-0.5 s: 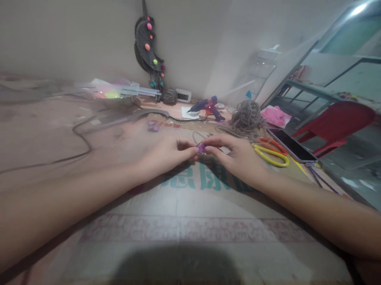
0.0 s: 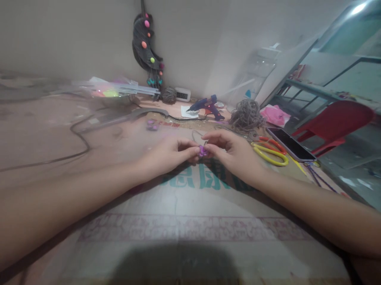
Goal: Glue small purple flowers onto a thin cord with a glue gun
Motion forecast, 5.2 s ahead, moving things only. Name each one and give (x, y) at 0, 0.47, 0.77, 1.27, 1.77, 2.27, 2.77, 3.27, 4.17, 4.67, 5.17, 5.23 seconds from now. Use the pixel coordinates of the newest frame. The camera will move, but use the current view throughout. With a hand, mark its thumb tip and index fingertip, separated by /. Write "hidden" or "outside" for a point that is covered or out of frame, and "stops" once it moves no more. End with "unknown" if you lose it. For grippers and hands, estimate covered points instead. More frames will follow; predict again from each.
right hand: (205, 146)/(202, 141) (203, 146)/(204, 142) (208, 139)/(210, 153) (201, 147)/(203, 154) (202, 144)/(206, 152) (200, 145)/(206, 153) (202, 143)/(207, 153) (206, 150)/(197, 150) (206, 149)/(204, 150) (206, 144)/(205, 150) (204, 145)/(205, 152) (203, 146)/(205, 153)

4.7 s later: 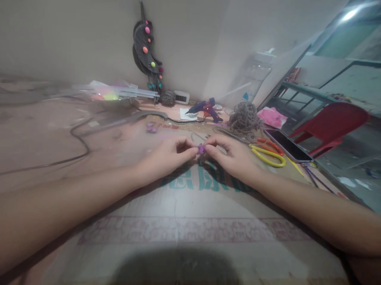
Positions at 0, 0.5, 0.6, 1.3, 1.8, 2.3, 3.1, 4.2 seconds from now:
pink utility knife: (210, 137) (210, 137) (210, 137) (218, 140) (216, 136) (213, 142) (213, 144) (210, 148)
left hand: (200, 150)/(196, 156) (200, 149)/(199, 156) (199, 150)/(199, 155) (200, 151)/(196, 154) (197, 149)/(192, 153) (195, 146)/(191, 149) (194, 147)/(191, 150) (191, 152)/(190, 154)
right hand: (205, 146)/(204, 152) (203, 147)/(204, 154) (202, 148)/(204, 155) (221, 144)/(218, 139) (222, 138)/(210, 132) (216, 148)/(207, 136) (216, 147)/(206, 139) (215, 152)/(205, 145)

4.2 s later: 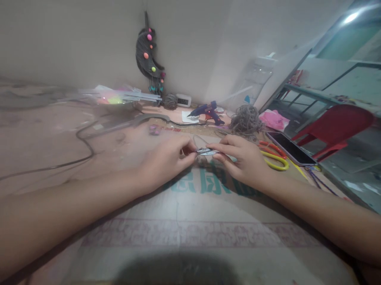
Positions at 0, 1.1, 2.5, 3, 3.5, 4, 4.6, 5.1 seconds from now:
purple flower on thin cord: (197, 152) (197, 153) (198, 145) (199, 146) (199, 147) (199, 144) (196, 143) (197, 147)
blue glue gun: (206, 111) (206, 111) (206, 111) (210, 108) (217, 104) (225, 99) (237, 147) (234, 149)
left hand: (193, 155)/(192, 157) (193, 156)/(193, 157) (197, 144)/(190, 154) stops
right hand: (217, 155)/(207, 148) (217, 152)/(209, 148) (212, 119)/(213, 112) (209, 116)/(211, 116) unknown

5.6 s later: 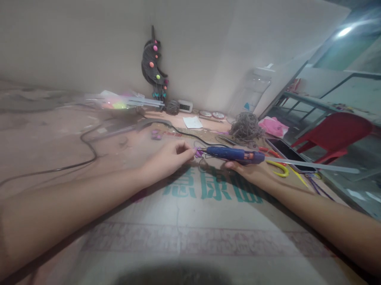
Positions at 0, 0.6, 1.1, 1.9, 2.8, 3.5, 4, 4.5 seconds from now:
blue glue gun: (234, 155) (234, 155) (234, 154) (233, 157) (226, 116) (208, 117) stops
right hand: (222, 161)/(226, 163) (222, 160)/(226, 164) (222, 161)/(227, 161) (222, 164)/(230, 164) (219, 125)/(219, 123) (214, 121)/(214, 118) (218, 162)/(220, 158) (230, 161)/(232, 163)

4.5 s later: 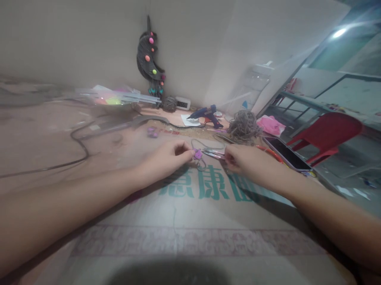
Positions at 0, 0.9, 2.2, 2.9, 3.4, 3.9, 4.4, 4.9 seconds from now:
purple flower on thin cord: (198, 154) (198, 157) (198, 154) (202, 164) (202, 162) (201, 161) (203, 162) (202, 156)
pink utility knife: (217, 154) (214, 151) (221, 133) (217, 143) stops
left hand: (197, 152)/(190, 159) (195, 156)/(191, 162) (197, 153)/(191, 160) (200, 162)/(196, 168) (200, 162)/(197, 167) (200, 160)/(195, 166) (201, 160)/(197, 166) (200, 155)/(195, 162)
right hand: (228, 159)/(230, 162) (236, 155)/(219, 153) (238, 141)/(224, 134) (210, 162)/(206, 161) (210, 163)/(203, 163) (211, 163)/(205, 163) (210, 153)/(207, 158) (206, 157)/(206, 165)

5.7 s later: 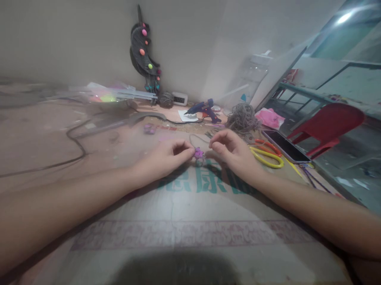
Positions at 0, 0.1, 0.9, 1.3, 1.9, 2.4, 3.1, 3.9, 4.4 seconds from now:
left hand: (195, 151)/(193, 160) (195, 151)/(193, 160) (199, 157)/(194, 162) (195, 158)/(194, 162) (198, 157)/(193, 161) (194, 158)/(192, 163) (198, 156)/(193, 162) (192, 148)/(186, 155) (193, 147)/(187, 154)
right hand: (210, 143)/(210, 146) (206, 148)/(207, 150) (202, 156)/(203, 162) (202, 157)/(203, 162) (202, 156)/(203, 161) (202, 157)/(202, 163) (202, 155)/(203, 160) (216, 140)/(218, 143) (217, 141)/(213, 138)

